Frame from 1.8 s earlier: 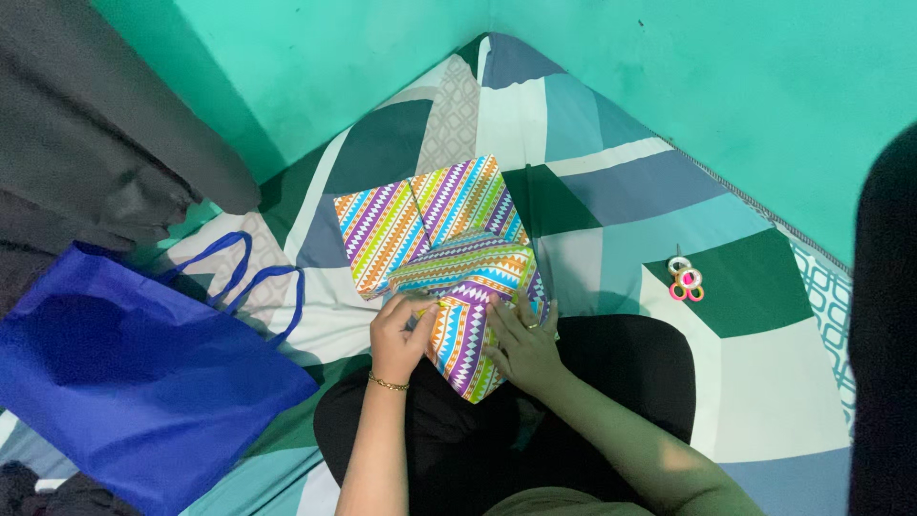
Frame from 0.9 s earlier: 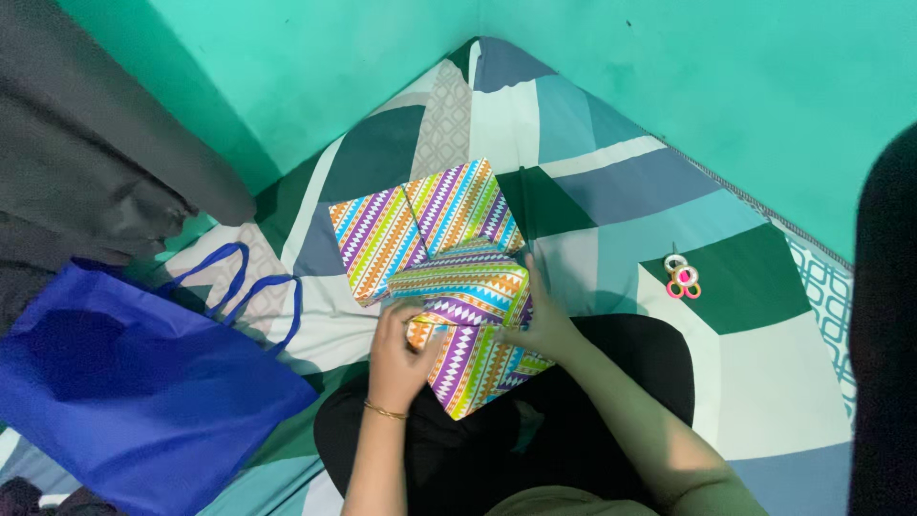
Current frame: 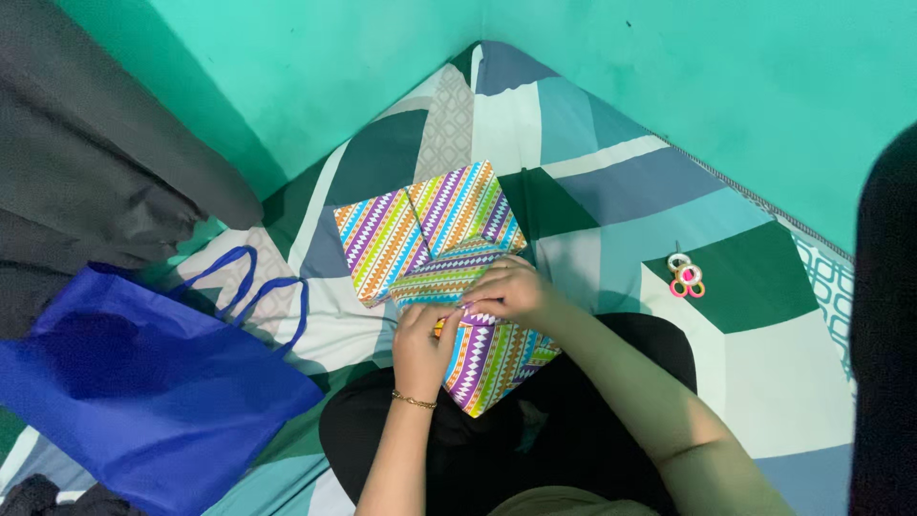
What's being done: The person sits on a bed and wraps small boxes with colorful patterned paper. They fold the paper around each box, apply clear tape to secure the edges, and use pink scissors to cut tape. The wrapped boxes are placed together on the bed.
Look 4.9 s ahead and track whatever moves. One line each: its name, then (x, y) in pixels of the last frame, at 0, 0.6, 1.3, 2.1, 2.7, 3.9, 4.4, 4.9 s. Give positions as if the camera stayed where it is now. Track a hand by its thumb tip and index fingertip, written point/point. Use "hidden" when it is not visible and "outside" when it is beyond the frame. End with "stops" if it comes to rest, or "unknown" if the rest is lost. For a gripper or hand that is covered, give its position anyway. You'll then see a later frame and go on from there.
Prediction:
large box wrapped in colorful patterned paper: (473, 324) (476, 329) (472, 327) (459, 318) (482, 297) (501, 289) (496, 335) (481, 341)
left hand: (461, 315)/(451, 313) (452, 322)/(449, 312) (446, 326)/(449, 312) (445, 322)/(380, 302) (494, 388)/(492, 338) (451, 370)/(440, 306) (478, 363)/(466, 326) (487, 376)/(489, 371)
right hand: (471, 314)/(467, 298) (508, 289)/(510, 281) (491, 330)/(492, 281) (522, 324)/(516, 310) (594, 302)/(553, 293) (567, 336)/(571, 291) (566, 407)/(548, 359) (515, 366)/(496, 320)

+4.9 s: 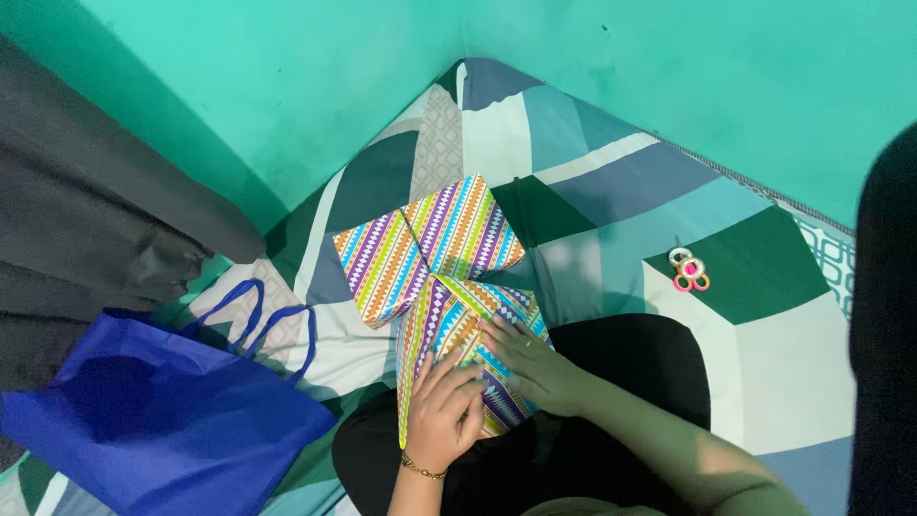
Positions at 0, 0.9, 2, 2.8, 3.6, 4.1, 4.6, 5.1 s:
large box wrapped in colorful patterned paper: (470, 358) (468, 358) (470, 363) (469, 363) (447, 352) (509, 329) (479, 349) (488, 356)
left hand: (478, 393)/(480, 388) (480, 417)/(487, 404) (477, 417)/(481, 398) (480, 419)/(480, 404) (335, 364)/(318, 349) (404, 315)/(399, 299) (390, 318)/(395, 299) (406, 349)/(416, 326)
right hand: (506, 381)/(484, 337) (476, 343)/(458, 304) (526, 341)/(507, 318) (515, 347)/(494, 319) (505, 308)/(495, 279) (593, 301)/(566, 272) (550, 320)/(529, 299) (530, 317)/(515, 296)

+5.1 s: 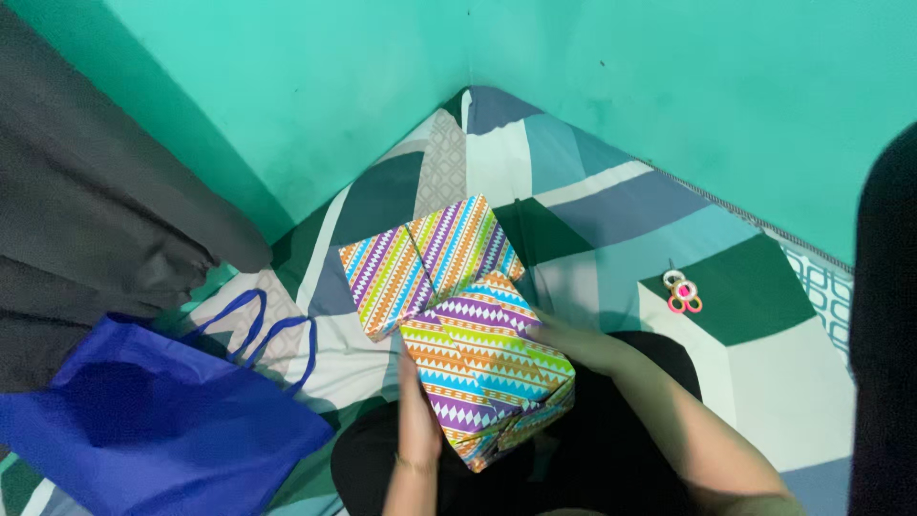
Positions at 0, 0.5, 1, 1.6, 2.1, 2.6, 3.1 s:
large box wrapped in colorful patterned paper: (486, 367) (551, 230) (572, 206) (562, 213) (556, 214) stops
left hand: (407, 357)/(417, 336) (511, 301)/(496, 252) (549, 250)/(518, 215) (542, 281)/(526, 249) (539, 300)/(521, 260) (371, 309)/(346, 303) (383, 307)/(364, 298)
right hand: (528, 329)/(514, 310) (644, 234)/(621, 246) (625, 242)/(632, 227) (594, 251)/(605, 214) (579, 255)/(604, 217) (572, 256)/(597, 222) (611, 213)/(611, 215)

